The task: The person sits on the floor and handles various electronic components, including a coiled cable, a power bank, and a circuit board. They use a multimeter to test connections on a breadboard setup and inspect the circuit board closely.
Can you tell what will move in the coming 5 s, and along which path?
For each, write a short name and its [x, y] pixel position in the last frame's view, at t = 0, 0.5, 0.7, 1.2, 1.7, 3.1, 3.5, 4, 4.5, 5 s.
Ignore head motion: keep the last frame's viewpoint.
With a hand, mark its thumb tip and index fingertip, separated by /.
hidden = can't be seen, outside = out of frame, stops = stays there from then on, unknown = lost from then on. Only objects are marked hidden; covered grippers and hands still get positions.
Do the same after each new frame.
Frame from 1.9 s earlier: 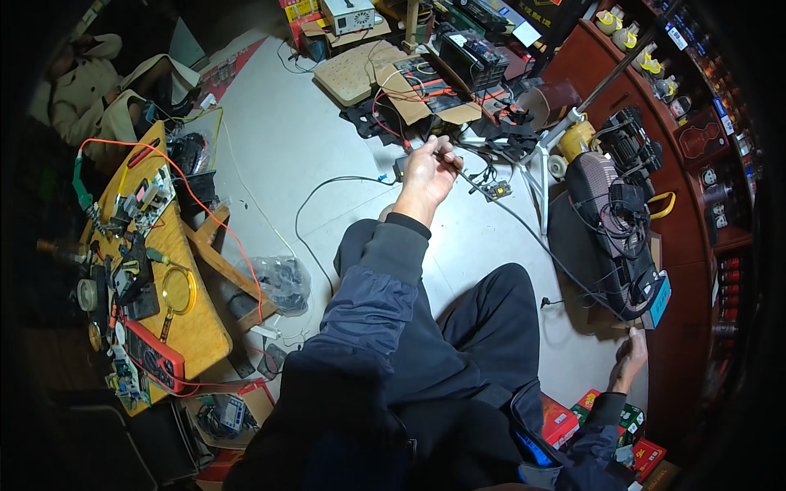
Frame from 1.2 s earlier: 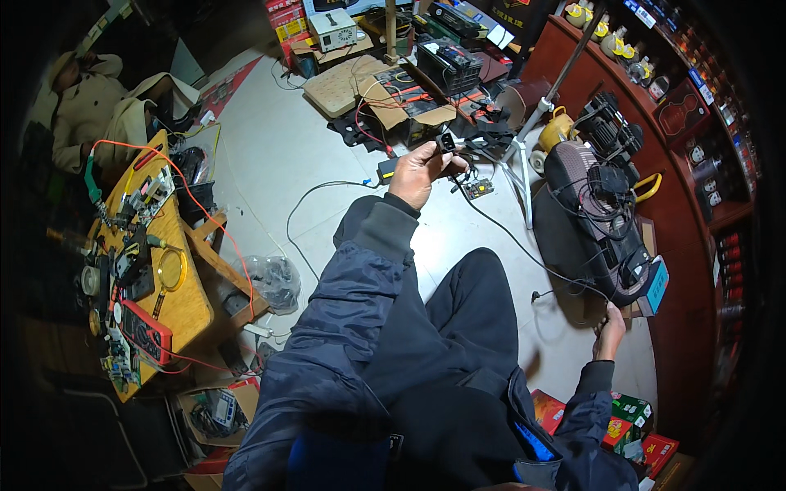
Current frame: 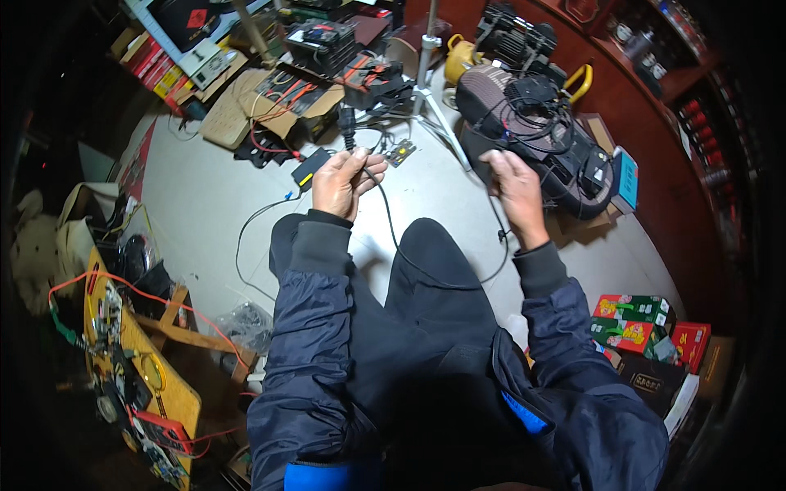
black power cord with plug: [440, 284] [437, 254] [434, 235] [397, 269] [397, 290] [386, 225] [384, 238] [418, 202] [399, 220] [373, 267]
left hand: [359, 150]/[368, 153] [371, 149]/[380, 150] [386, 152]/[392, 153] [421, 173]/[425, 177] [418, 172]/[429, 169] [405, 177]/[415, 186] [406, 181]/[413, 189] [410, 186]/[412, 184] [407, 183]/[408, 187] [405, 170]/[415, 182]
right hand: [496, 156]/[484, 164] [470, 147]/[459, 159] [455, 142]/[448, 152] [413, 127]/[415, 136] [421, 132]/[408, 140] [431, 145]/[420, 134] [433, 154]/[421, 145] [434, 162]/[425, 148] [429, 163]/[424, 152] [424, 157]/[427, 156]

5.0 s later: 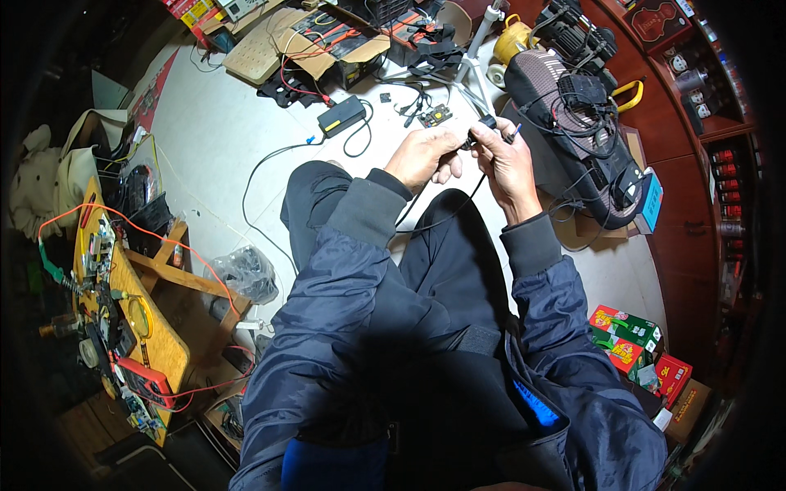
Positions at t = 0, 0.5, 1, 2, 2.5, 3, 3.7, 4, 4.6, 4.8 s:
black power cord with plug: [403, 231] [426, 271] [425, 246] [442, 237] [425, 197] [470, 276] [476, 294] [472, 291] [430, 241] [446, 225]
left hand: [458, 135]/[465, 150] [415, 110]/[440, 116] [405, 101]/[427, 102] [395, 97]/[422, 94] [411, 102]/[439, 94] [407, 105]/[413, 87] [423, 111]/[419, 92] [425, 114]/[420, 92] [395, 100]/[403, 91] [382, 100]/[402, 89]
right hand: [480, 126]/[482, 126] [482, 128]/[472, 119] [488, 137]/[499, 119] [500, 130]/[500, 112] [433, 132]/[435, 121] [447, 129]/[443, 141] [444, 125]/[450, 144] [441, 130]/[445, 146] [498, 138]/[486, 131] [542, 142]/[520, 135]

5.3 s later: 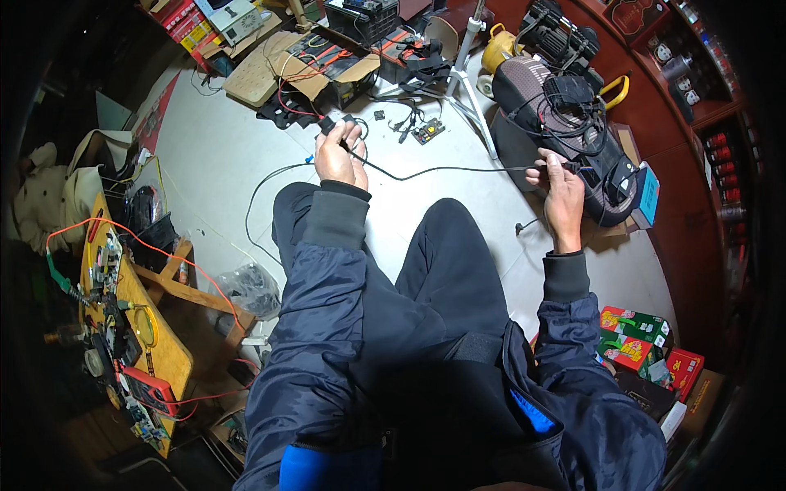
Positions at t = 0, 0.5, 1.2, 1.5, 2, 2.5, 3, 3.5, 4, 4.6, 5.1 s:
black power cord with plug: [436, 168] [455, 168] [183, 438] outside [239, 464] hidden hidden hidden hidden hidden hidden
left hand: [338, 124]/[338, 122] [367, 129]/[368, 121] [182, 457]/[185, 439] outside [250, 464]/[248, 462] [259, 357]/[257, 347] [446, 153]/[442, 144] [488, 186]/[483, 179] [440, 210]/[433, 205] [402, 200]/[396, 193] [419, 197]/[416, 186]
right hand: [553, 157]/[539, 153] [581, 157]/[570, 147] [207, 380]/[155, 347] [247, 392]/[212, 375] [240, 336]/[219, 321] [242, 313]/[251, 326] [480, 125]/[459, 125] [545, 181]/[533, 184] [535, 195]/[525, 199] [455, 216]/[453, 204] [463, 209]/[455, 205]

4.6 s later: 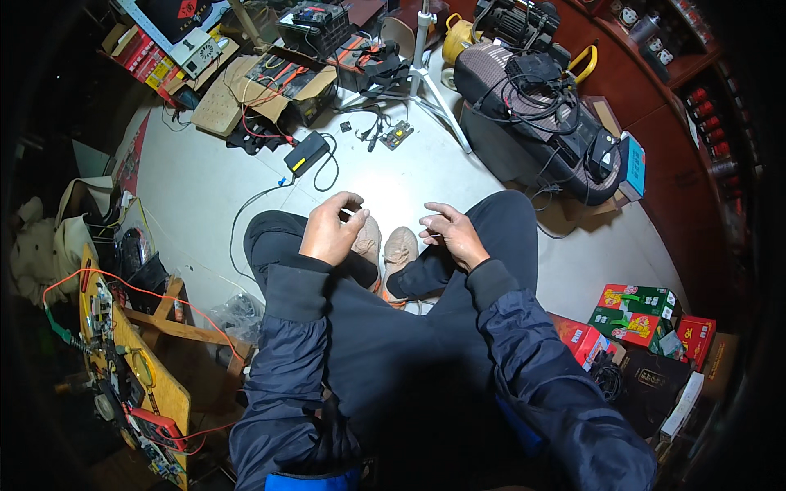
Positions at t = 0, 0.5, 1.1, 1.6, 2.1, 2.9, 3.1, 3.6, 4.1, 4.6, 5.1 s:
green circuit board with yellow transformer: [397, 135] [397, 135] [397, 135] [405, 143] [426, 119] [466, 147] [472, 171] [495, 174] [499, 172] [485, 178] [481, 192]
left hand: [367, 214]/[361, 208] [385, 208]/[381, 197] [396, 183]/[390, 168] [385, 159]/[374, 140] [420, 170]/[400, 148] [458, 183]/[436, 135] [455, 203]/[448, 154] [464, 200]/[452, 142] [476, 192]/[470, 144] [478, 199]/[483, 153] [474, 191]/[483, 167]
right hand: [429, 221]/[426, 208] [436, 213]/[428, 209] [433, 161]/[431, 159] [420, 143]/[418, 138] [443, 137]/[433, 140] [497, 173]/[494, 140] [498, 195]/[492, 128] [512, 206]/[520, 155] [510, 205]/[525, 154] [486, 217]/[494, 168] [476, 231]/[472, 188]

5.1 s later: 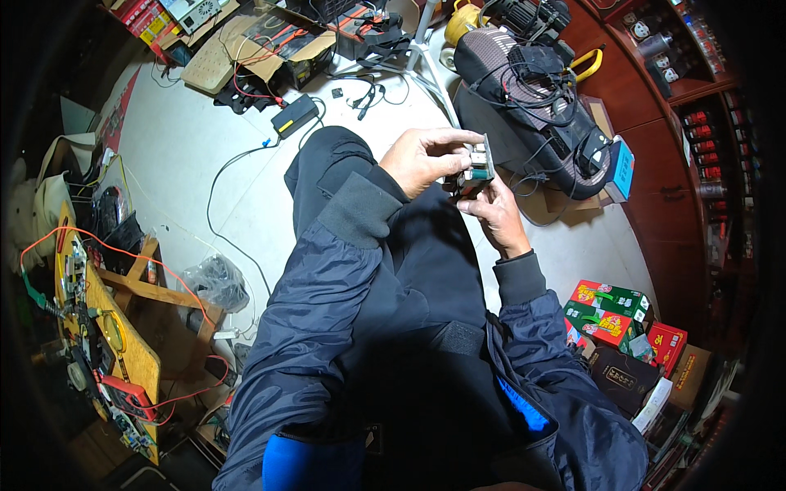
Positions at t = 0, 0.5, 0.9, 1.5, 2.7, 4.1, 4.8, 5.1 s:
green circuit board with yellow transformer: [473, 167] [466, 179] [471, 187] [471, 190] [477, 187] [476, 186] [486, 175] [488, 169]
left hand: [467, 164]/[478, 143] [459, 148]/[467, 134] [451, 146]/[462, 133] [447, 146]/[459, 134] [445, 147]/[452, 136] [450, 152]/[448, 135] [468, 171]/[463, 167] [465, 165]/[463, 162]
right hand: [463, 205]/[463, 163] [488, 201]/[447, 183] [497, 194]/[451, 177] [491, 193]/[449, 186] [495, 186]/[459, 183] [493, 180]/[465, 179] [493, 178]/[478, 172] [500, 178]/[476, 175]

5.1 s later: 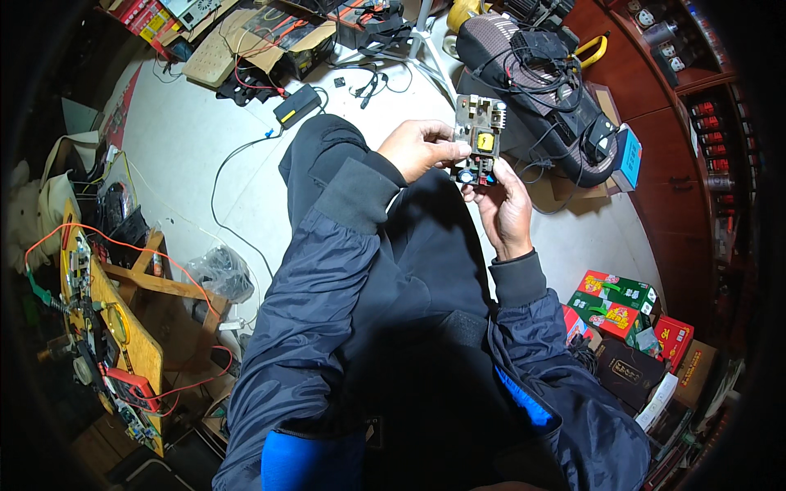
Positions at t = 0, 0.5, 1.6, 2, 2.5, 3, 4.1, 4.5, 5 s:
left hand: [467, 149]/[464, 146] [466, 147]/[462, 147] [453, 120]/[461, 130] [453, 121]/[460, 130] [448, 119]/[460, 132] [445, 115]/[443, 101] [440, 113]/[441, 106] [440, 117]/[446, 106] [441, 121]/[447, 108]
right hand: [502, 163]/[478, 159] [503, 161]/[477, 159] [472, 170]/[482, 148] [471, 172]/[481, 149] [466, 176]/[475, 153] [469, 174]/[483, 161] [462, 180]/[488, 161] [472, 177]/[515, 150] [472, 179]/[508, 155]

